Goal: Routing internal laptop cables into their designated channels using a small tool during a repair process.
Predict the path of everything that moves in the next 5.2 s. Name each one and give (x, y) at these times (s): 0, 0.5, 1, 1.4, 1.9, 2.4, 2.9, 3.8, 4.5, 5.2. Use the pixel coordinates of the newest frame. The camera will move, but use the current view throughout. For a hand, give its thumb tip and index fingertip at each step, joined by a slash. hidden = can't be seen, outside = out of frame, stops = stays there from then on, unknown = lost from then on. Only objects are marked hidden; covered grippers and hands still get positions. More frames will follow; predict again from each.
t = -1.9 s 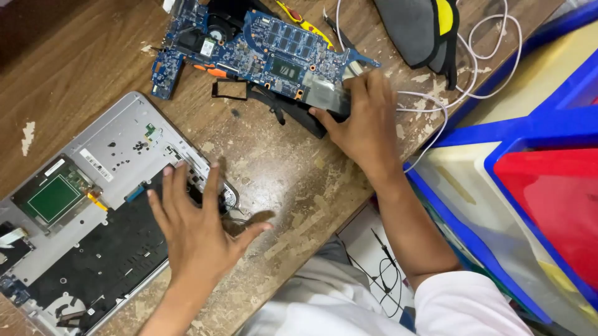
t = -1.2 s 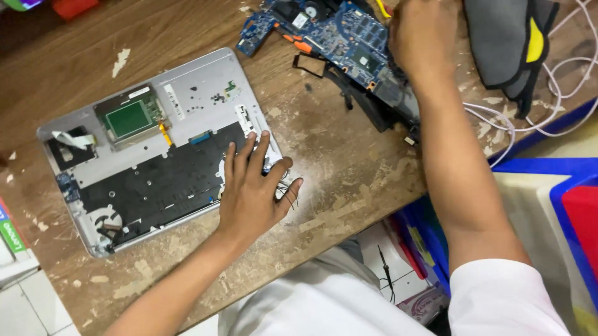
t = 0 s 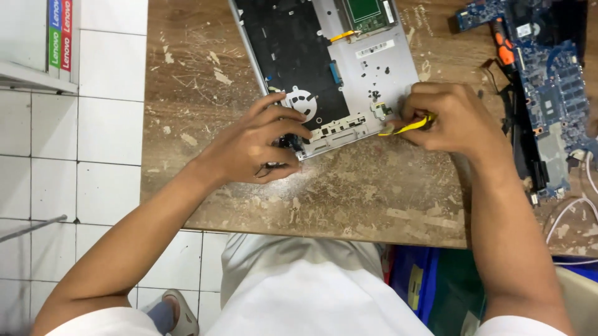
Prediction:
silver laptop chassis: (322, 47) (332, 61) (336, 64) (336, 66) (345, 57) (351, 60) (352, 46) stops
yellow toothbrush: (416, 124) (399, 157) (387, 112) (385, 109) (399, 127) (381, 115) (315, 109) (317, 133) (333, 99) (331, 99)
thin black laptop wires: (271, 166) (235, 140) (246, 122) (242, 130) (234, 133) (258, 143) (276, 155) (276, 160) (268, 155) (269, 155)
left hand: (304, 167)/(294, 166) (267, 154)/(266, 135) (275, 128)/(264, 103) (256, 130)/(251, 126) (265, 124)/(256, 122) (286, 130)/(283, 132) (280, 141)/(282, 139) (295, 151)/(284, 145) (293, 146)/(283, 144) (292, 146)/(282, 146)
right hand: (391, 126)/(414, 128) (379, 159)/(395, 156) (366, 105)/(390, 113) (363, 103)/(381, 103) (383, 138)/(389, 121) (374, 115)/(369, 109) (324, 109)/(327, 114) (321, 141)/(319, 142) (327, 108)/(308, 116) (327, 109)/(310, 115)

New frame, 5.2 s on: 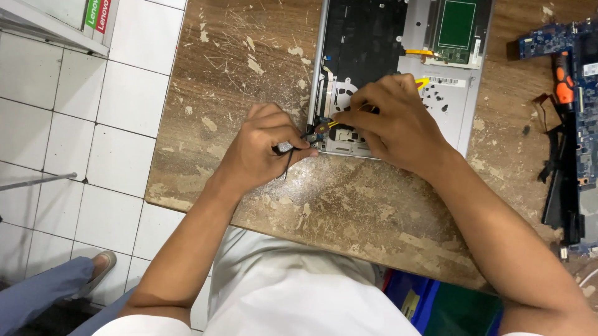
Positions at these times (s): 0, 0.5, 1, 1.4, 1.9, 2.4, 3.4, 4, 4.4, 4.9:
yellow toothbrush: (366, 108) (366, 112) (368, 107) (368, 110) (374, 105) (375, 99) (372, 101) (375, 95) (371, 105) (367, 111)
right hand: (359, 118)/(340, 121) (356, 122)/(342, 127) (355, 119)/(344, 122) (355, 119)/(343, 123) (358, 114)/(345, 118) (359, 106)/(346, 110) (357, 108)/(346, 115) (360, 101)/(349, 105) (355, 113)/(346, 119) (353, 118)/(341, 124)

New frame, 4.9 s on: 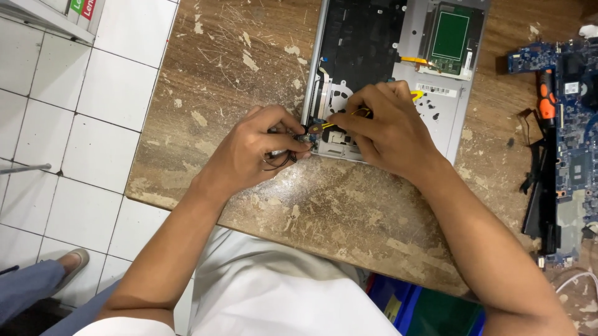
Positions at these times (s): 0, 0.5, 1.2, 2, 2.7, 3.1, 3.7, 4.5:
yellow toothbrush: (361, 114) (362, 115) (371, 104) (339, 143) (342, 149) (341, 142) (345, 142) (326, 147)
right hand: (347, 120)/(334, 125) (352, 121)/(338, 128) (354, 112)/(345, 116) (334, 143)/(331, 141) (333, 143)/(333, 145) (331, 140)/(331, 140) (336, 139)/(335, 139) (335, 156)/(327, 158)

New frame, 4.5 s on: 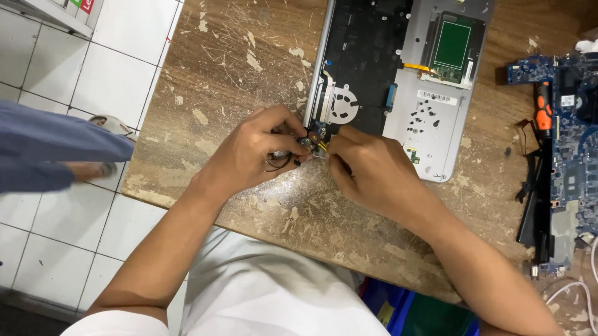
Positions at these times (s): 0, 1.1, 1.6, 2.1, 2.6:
yellow toothbrush: (327, 149) (331, 133) (337, 124) (330, 138) (332, 124)
right hand: (336, 158)/(328, 160) (358, 140)/(343, 144) (354, 133)/(344, 135) (332, 146)/(334, 151) (339, 133)/(338, 135)

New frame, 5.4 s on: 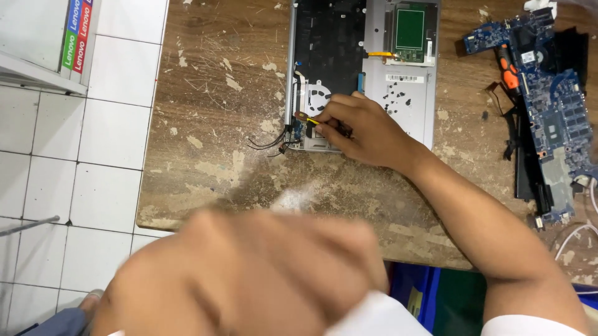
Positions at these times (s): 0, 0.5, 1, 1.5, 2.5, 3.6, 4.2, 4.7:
yellow toothbrush: (322, 124) (323, 124) (328, 114) (333, 119) (340, 137) (340, 144) (340, 145) (342, 149)
thin black laptop wires: (271, 143) (271, 143) (271, 143) (271, 143) (269, 128) (272, 118) (263, 121) (259, 124)
right hand: (321, 128)/(319, 128) (317, 131)/(318, 130) (322, 121)/(324, 120) (322, 127)/(327, 124) (321, 119)/(323, 116) (319, 126)/(322, 125) (318, 125)/(321, 124) (320, 132)/(322, 130)

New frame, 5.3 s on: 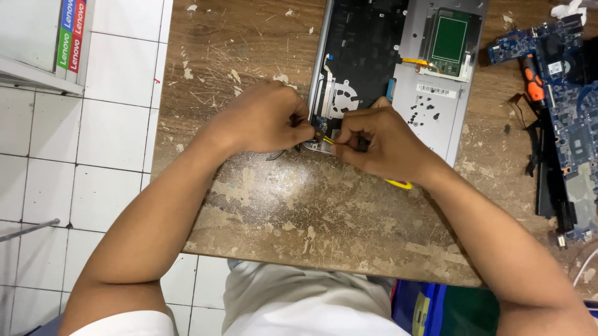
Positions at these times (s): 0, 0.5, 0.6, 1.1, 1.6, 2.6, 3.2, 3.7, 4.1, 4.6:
yellow toothbrush: (360, 158) (362, 154) (365, 153) (361, 147) (360, 145) (360, 148) (359, 150) (358, 150) (361, 157) (361, 155)
right hand: (336, 152)/(339, 152) (339, 152)/(344, 153) (341, 152)/(346, 153) (337, 138)/(341, 140) (337, 137)/(342, 139) (338, 133)/(340, 134) (338, 133)/(339, 133) (337, 130)/(338, 129) (336, 136)/(339, 137) (335, 147)/(340, 148)

